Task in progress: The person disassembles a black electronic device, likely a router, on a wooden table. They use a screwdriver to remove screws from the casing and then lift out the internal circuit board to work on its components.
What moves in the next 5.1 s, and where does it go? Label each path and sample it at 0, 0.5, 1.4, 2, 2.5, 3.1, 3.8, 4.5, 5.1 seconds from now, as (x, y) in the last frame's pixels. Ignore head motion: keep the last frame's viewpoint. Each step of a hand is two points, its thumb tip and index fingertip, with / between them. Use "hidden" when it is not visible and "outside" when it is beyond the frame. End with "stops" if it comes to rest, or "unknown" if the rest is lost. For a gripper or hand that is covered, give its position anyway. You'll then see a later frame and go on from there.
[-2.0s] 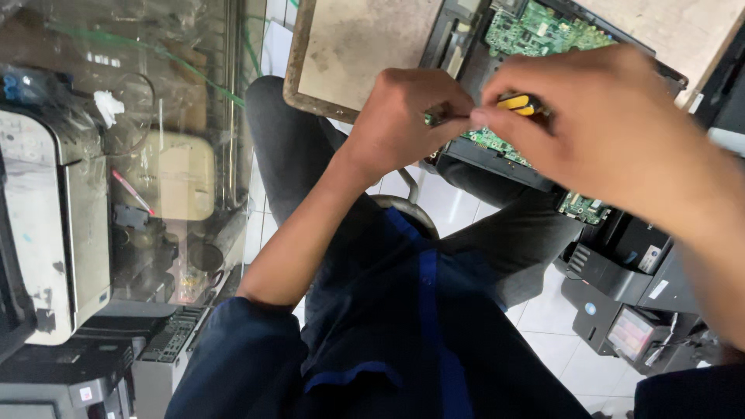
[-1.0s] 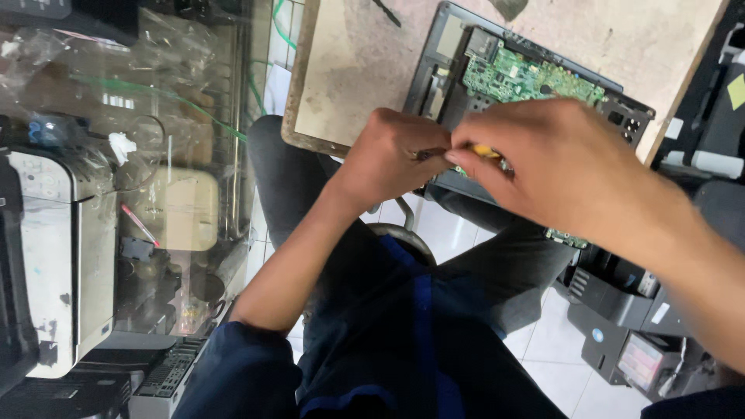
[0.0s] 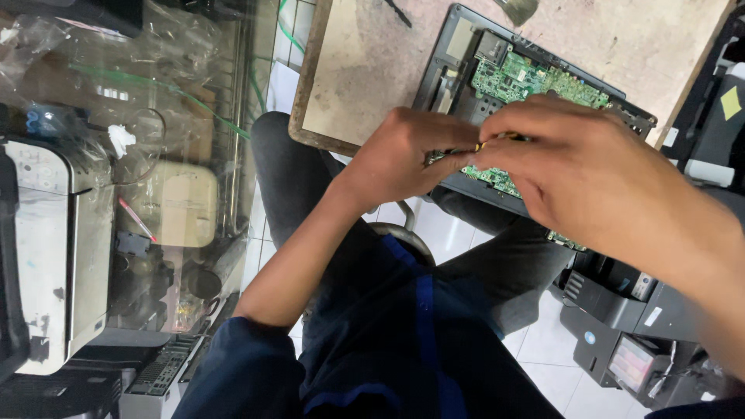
yellow-handled screwdriver: (487, 142) (493, 160) (493, 159) (514, 155) (533, 151) (555, 159) (554, 161) (547, 165) (515, 162)
black laptop base with green motherboard: (538, 88) (538, 88) (538, 88) (538, 88) (527, 124) (538, 135) (538, 134) (534, 131) (533, 119)
left hand: (483, 164)/(483, 149) (485, 168)/(481, 162) (490, 164)/(483, 153) (488, 166)/(479, 141) (433, 168)/(420, 132) (437, 173)/(417, 136) (436, 172)/(418, 138) (435, 172)/(421, 142) (433, 173)/(423, 142)
right hand: (524, 158)/(472, 164) (491, 183)/(482, 152) (490, 168)/(486, 156) (493, 164)/(505, 148) (520, 154)/(530, 148) (549, 162)/(557, 149) (544, 165)/(559, 150) (518, 163)/(535, 163) (521, 163)/(512, 144)

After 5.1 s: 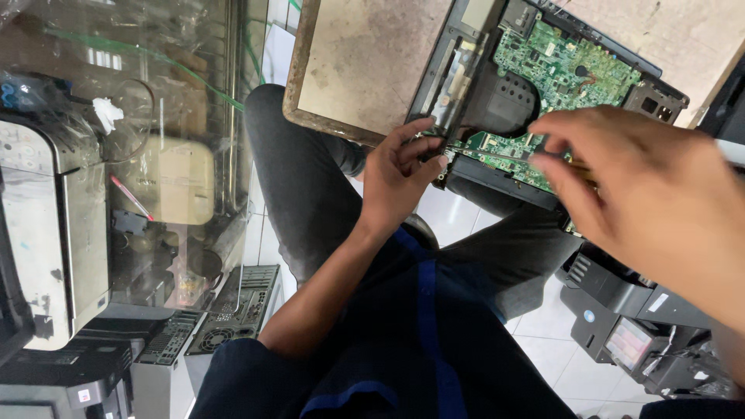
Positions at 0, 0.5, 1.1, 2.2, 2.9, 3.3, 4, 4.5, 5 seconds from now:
yellow-handled screwdriver: (538, 158) (515, 168) (513, 157) (512, 161) (505, 159) (521, 148) (513, 159) (590, 142) (686, 192)
black laptop base with green motherboard: (559, 102) (574, 117) (574, 117) (574, 117) (574, 117) (574, 117) (574, 117) (574, 117) (589, 162)
left hand: (441, 160)/(432, 124) (488, 163)/(490, 169) (490, 152)/(487, 158) (498, 158)/(478, 159) (492, 153)/(497, 165) (506, 169)/(505, 159) (509, 162)/(513, 156) (471, 150)/(464, 127) (455, 173)/(444, 155)
right hand: (545, 160)/(536, 138) (490, 173)/(504, 159) (506, 178)/(509, 150) (492, 173)/(502, 148) (486, 186)/(492, 134) (547, 156)/(501, 162) (542, 161)/(510, 143) (610, 154)/(602, 141) outside

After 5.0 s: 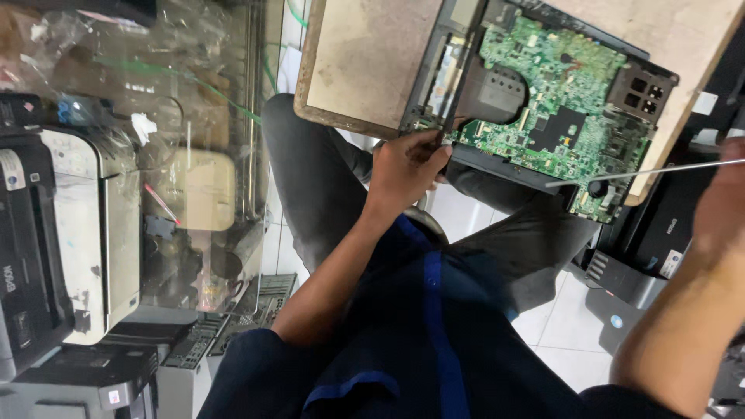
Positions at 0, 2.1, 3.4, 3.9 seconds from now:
yellow-handled screwdriver: (687, 166) (593, 129) (692, 69) (534, 140)
black laptop base with green motherboard: (553, 107) (742, 61) (595, 113) (549, 92)
right hand: outside (716, 14)/(646, 44) (676, 66)/(666, 69) (693, 131)/(645, 139)

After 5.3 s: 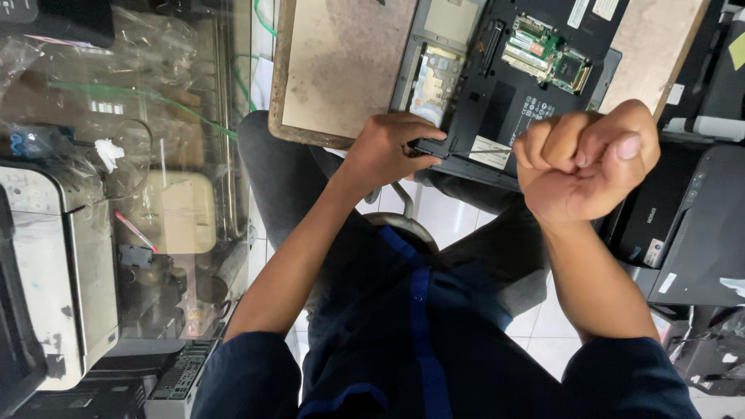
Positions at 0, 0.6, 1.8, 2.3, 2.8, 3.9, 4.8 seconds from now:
yellow-handled screwdriver: (501, 151) (489, 149) hidden (492, 183) (484, 167) (472, 159) (475, 171)
black laptop base with green motherboard: (530, 87) (529, 86) (619, 110) hidden hidden outside (445, 50)
left hand: (439, 162)/(442, 135) (439, 163)/(442, 137) (527, 113)/(567, 107) unknown
right hand: (623, 140)/(592, 156) (597, 138)/(570, 156) unknown

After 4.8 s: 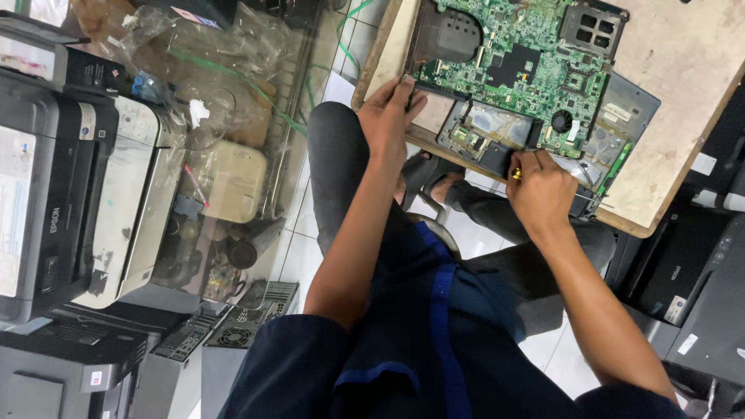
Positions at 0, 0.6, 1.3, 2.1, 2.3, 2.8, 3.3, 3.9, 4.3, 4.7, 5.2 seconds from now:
yellow-handled screwdriver: (518, 173) (562, 194) (651, 183) (586, 147) (592, 99) (581, 142) (572, 195) (589, 205) (579, 212) (549, 219) (550, 173)
black laptop base with green motherboard: (514, 61) (519, 67) (561, 115) (551, 106) stops
left hand: (409, 84)/(403, 78) (435, 92)/(431, 88) (473, 117)/(471, 113) (539, 142)/(550, 126) (524, 94)/(530, 86) (415, 119)/(420, 116) (427, 151)/(431, 146) (427, 157)/(429, 153) (425, 167)/(426, 163) (412, 172)/(412, 183) (430, 143)/(431, 140)
right hand: (517, 164)/(517, 159) (554, 174)/(554, 173) (637, 156)/(634, 156) (542, 136)/(537, 139) (531, 92)/(534, 95) (615, 153)/(579, 133) (654, 201)/(593, 200) (632, 210)/(614, 209) (662, 215)/(601, 216) (591, 203)/(573, 241) (609, 159)/(574, 180)

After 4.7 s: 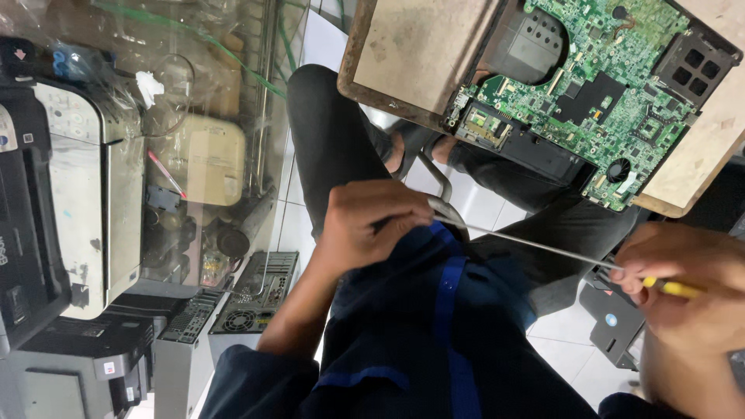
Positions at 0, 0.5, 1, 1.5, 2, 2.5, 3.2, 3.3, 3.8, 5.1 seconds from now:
yellow-handled screwdriver: (600, 263) (601, 194) (635, 139) (665, 106) (667, 125) (679, 129) (678, 144) (680, 149) (699, 160) (669, 133)
left hand: (428, 210)/(427, 219) (447, 158)/(448, 156) (448, 108)/(440, 88) (430, 63)/(426, 73) (437, 15)/(453, 10) (450, 13)/outside (511, 40)/(520, 16) (520, 44)/(526, 23) (534, 52)/(535, 36) (545, 95)/(554, 82)
right hand: (666, 259)/(627, 287) (692, 193)/(629, 197) (743, 126)/(661, 139) outside/(694, 106) outside/(681, 130) outside/(687, 131) outside/(723, 169) outside/(712, 174) outside/(713, 177) outside/(715, 147)

